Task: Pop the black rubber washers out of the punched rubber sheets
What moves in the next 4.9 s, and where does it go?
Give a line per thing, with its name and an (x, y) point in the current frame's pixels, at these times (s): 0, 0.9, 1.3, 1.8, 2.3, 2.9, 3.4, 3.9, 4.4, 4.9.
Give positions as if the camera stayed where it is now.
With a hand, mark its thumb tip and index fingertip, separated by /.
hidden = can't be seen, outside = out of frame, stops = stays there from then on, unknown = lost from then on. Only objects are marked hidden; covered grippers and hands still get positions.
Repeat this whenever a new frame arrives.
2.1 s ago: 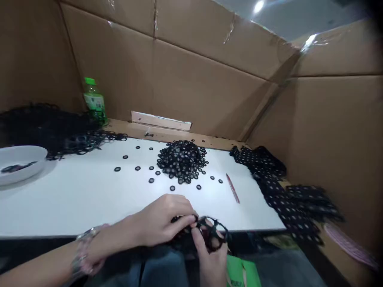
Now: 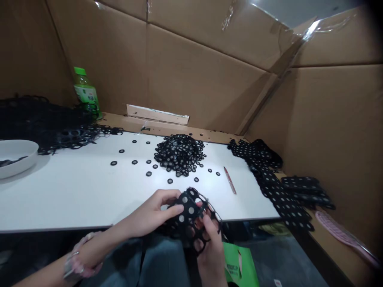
black punched rubber sheet: (190, 215) (202, 219) (191, 220) (187, 219) (194, 224) (181, 229) (193, 220) (188, 176) (195, 149) (195, 148)
left hand: (184, 208)/(187, 211) (191, 217)/(185, 228) (185, 214)/(181, 208) (188, 204)/(185, 213) (189, 214)/(190, 215) (187, 152)/(188, 151) (184, 195)/(186, 202) (187, 133)/(188, 138) (185, 111)/(185, 119) (185, 124)/(186, 129)

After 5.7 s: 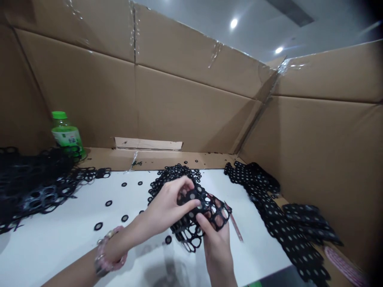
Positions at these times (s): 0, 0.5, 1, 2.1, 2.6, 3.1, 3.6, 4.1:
black punched rubber sheet: (199, 214) (201, 222) (204, 216) (202, 232) (198, 228) (201, 229) (205, 230) (210, 212)
left hand: (198, 199)/(193, 194) (185, 176)/(185, 184) (194, 191)/(194, 187) (196, 207)/(195, 198) (200, 201)/(201, 209) (181, 186)/(185, 187) (207, 212)/(199, 215) (200, 201)/(195, 198)
right hand: (200, 213)/(213, 196) (208, 220)/(218, 205) (205, 212)/(212, 200) (209, 211)/(210, 204) (210, 211)/(215, 205) unknown

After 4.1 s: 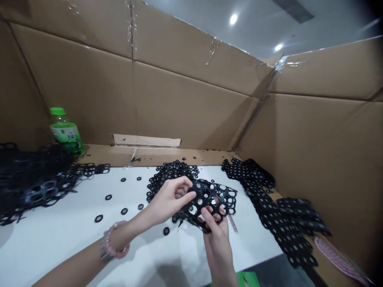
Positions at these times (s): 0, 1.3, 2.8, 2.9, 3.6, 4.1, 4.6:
black punched rubber sheet: (205, 203) (205, 204) (210, 204) (211, 204) (223, 206) (220, 205) (205, 205)
left hand: (195, 192)/(191, 190) (198, 199)/(191, 196) (194, 198)/(189, 198) (200, 210)/(195, 205) (200, 213)/(204, 204) (202, 215)/(206, 218) (195, 216)/(202, 212)
right hand: (203, 209)/(212, 197) (201, 210)/(214, 192) (202, 209)/(216, 192) (203, 209)/(220, 192) (210, 213)/(236, 198) (209, 215)/(232, 199) (211, 219)/(211, 194)

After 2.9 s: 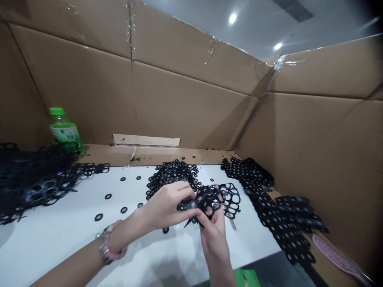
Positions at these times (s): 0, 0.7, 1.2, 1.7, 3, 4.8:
black punched rubber sheet: (209, 202) (221, 203) (218, 203) (203, 203) (207, 210) (194, 227)
left hand: (198, 207)/(193, 203) (197, 210)/(201, 202) (200, 212)/(204, 215) (193, 213)/(200, 209) (202, 244)/(204, 211) (193, 201)/(194, 207)
right hand: (201, 207)/(218, 190) (207, 210)/(233, 196) (206, 212)/(230, 197) (209, 216)/(210, 192) (218, 213)/(217, 191) (221, 212)/(226, 208)

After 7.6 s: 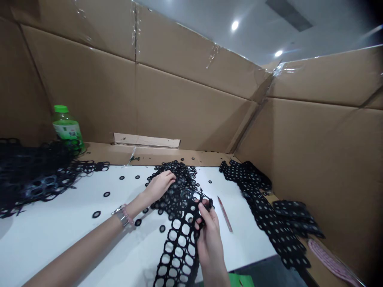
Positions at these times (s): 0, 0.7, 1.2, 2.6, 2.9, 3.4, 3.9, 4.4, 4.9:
left hand: (175, 178)/(176, 181) (195, 206)/(194, 210) (195, 198)/(192, 199) (177, 170)/(176, 177) (173, 176)/(174, 179) (193, 204)/(190, 209) (191, 207)/(186, 212) (197, 201)/(189, 213) (196, 204)/(197, 208)
right hand: (199, 203)/(201, 201) (201, 204)/(203, 202) (195, 208)/(203, 196) (197, 211)/(204, 200) (205, 211)/(201, 199) (189, 210)/(181, 209) (191, 214)/(191, 198) (194, 210)/(183, 210) (195, 211)/(189, 206)

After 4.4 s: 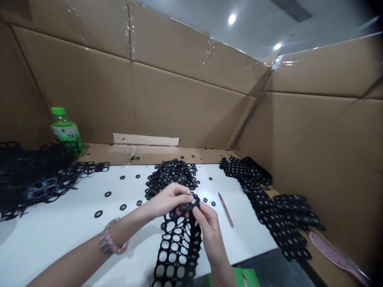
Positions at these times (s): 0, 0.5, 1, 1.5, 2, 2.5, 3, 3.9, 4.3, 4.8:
black punched rubber sheet: (178, 243) (178, 242) (182, 241) (221, 192) (173, 192) (171, 191) (172, 197) (172, 189) (167, 192) (179, 197)
left hand: (197, 198)/(189, 210) (196, 201)/(197, 204) (183, 171)/(181, 181) (180, 171)/(178, 173) (181, 167)/(179, 173) (186, 167)/(179, 162) (173, 147)/(171, 159) (178, 167)/(175, 170) (172, 153)/(170, 150) (172, 149)/(173, 156)
right hand: (194, 206)/(183, 207) (196, 207)/(189, 202) (199, 205)/(197, 218) (233, 161)/(233, 167) (185, 166)/(183, 161) (179, 163)/(187, 170) (186, 166)/(186, 170) (180, 168)/(184, 162) (182, 166)/(179, 176) (184, 165)/(183, 174)

